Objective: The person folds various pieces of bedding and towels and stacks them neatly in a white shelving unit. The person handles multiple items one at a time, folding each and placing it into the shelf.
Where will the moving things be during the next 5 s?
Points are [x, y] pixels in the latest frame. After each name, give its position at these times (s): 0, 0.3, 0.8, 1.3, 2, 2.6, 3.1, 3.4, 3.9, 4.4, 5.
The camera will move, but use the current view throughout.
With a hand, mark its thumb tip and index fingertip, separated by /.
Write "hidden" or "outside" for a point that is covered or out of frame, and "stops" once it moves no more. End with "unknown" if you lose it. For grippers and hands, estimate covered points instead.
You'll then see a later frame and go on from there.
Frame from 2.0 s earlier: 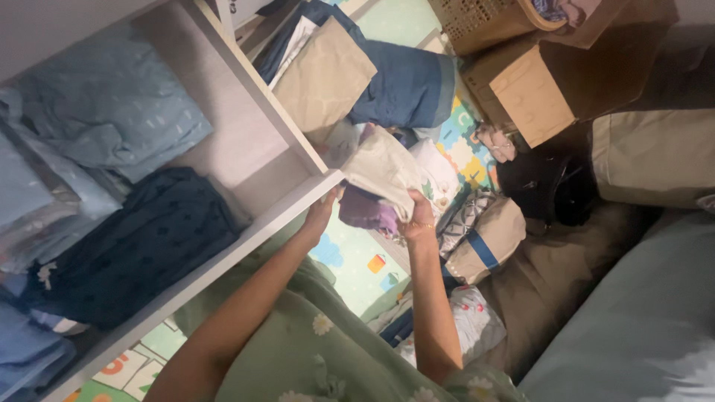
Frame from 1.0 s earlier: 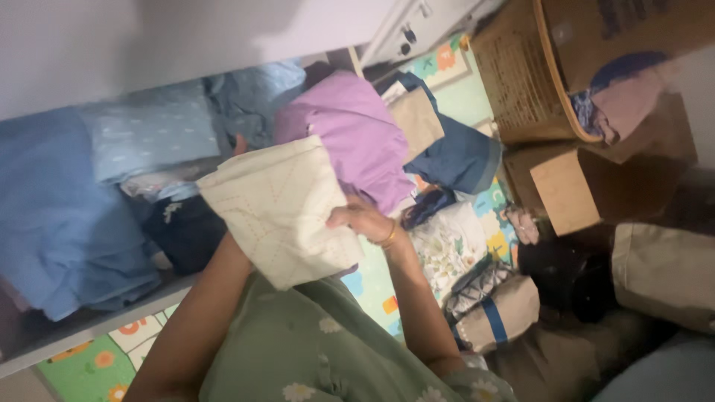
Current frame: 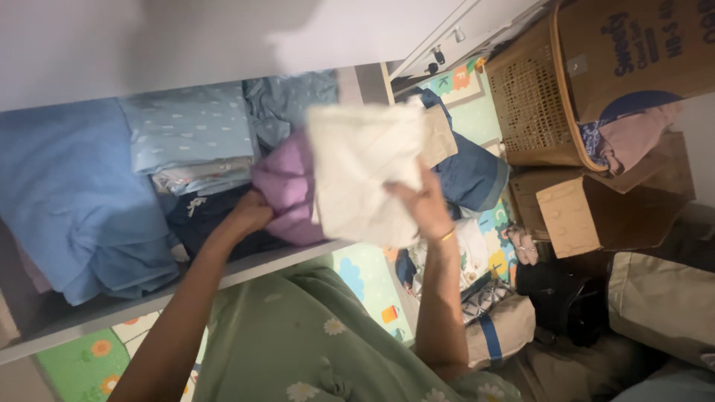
cream stitched cloth: [366, 174] [370, 144] [309, 105] [294, 87] [309, 120] stops
purple cloth: [288, 190] [283, 194] [298, 199] [298, 199] [298, 199] [291, 215] [268, 228] [253, 161] [255, 152] [261, 159] [302, 162]
left hand: [271, 209]/[272, 203] [248, 203]/[229, 192] [282, 120]/[259, 93] [277, 130]/[255, 103] [257, 207]/[234, 179] [259, 180]/[252, 172] [267, 189]/[270, 167] [184, 123]/[198, 93] [284, 181]/[259, 130] [240, 189]/[245, 181] [203, 187]/[204, 168]
right hand: [385, 188]/[389, 160] [404, 169]/[393, 140] [318, 115]/[338, 84] [275, 134]/[276, 99] [310, 121]/[303, 113] [278, 223]/[275, 177] [329, 203]/[304, 155] [339, 154]/[331, 135] [317, 183]/[310, 169] [303, 123]/[315, 115] [384, 137]/[382, 106]

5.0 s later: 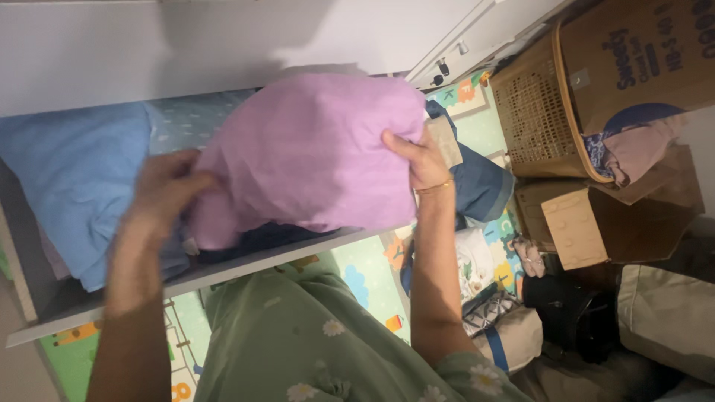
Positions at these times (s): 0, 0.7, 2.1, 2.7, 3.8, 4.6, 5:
cream stitched cloth: [326, 111] [326, 111] [326, 111] [326, 111] [295, 143] [302, 132] [305, 136]
purple cloth: [313, 159] [361, 173] [241, 158] [249, 236] stops
left hand: [216, 185]/[217, 168] [285, 199]/[281, 164] [197, 180]/[202, 148] [192, 249]/[194, 251] [302, 204]/[293, 167] [298, 203]/[299, 168] [297, 204]/[293, 165]
right hand: [388, 139]/[386, 110] [407, 154]/[397, 125] [319, 167]/[322, 150] [297, 232]/[283, 205] [312, 131]/[321, 126] [331, 89]/[335, 83] [344, 94]/[353, 93]

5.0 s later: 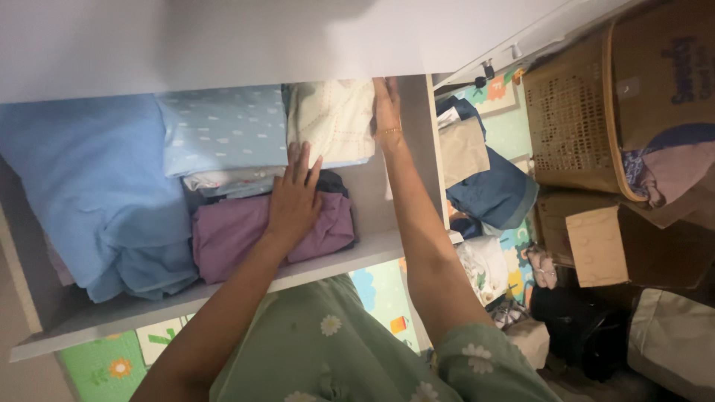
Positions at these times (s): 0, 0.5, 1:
cream stitched cloth: [332, 121] [325, 122] [313, 107]
left hand: [318, 194]/[318, 154] [319, 196]/[319, 156] [339, 171]/[344, 133]
right hand: [376, 78]/[385, 76] [355, 86]/[376, 79] [350, 166]/[367, 135]

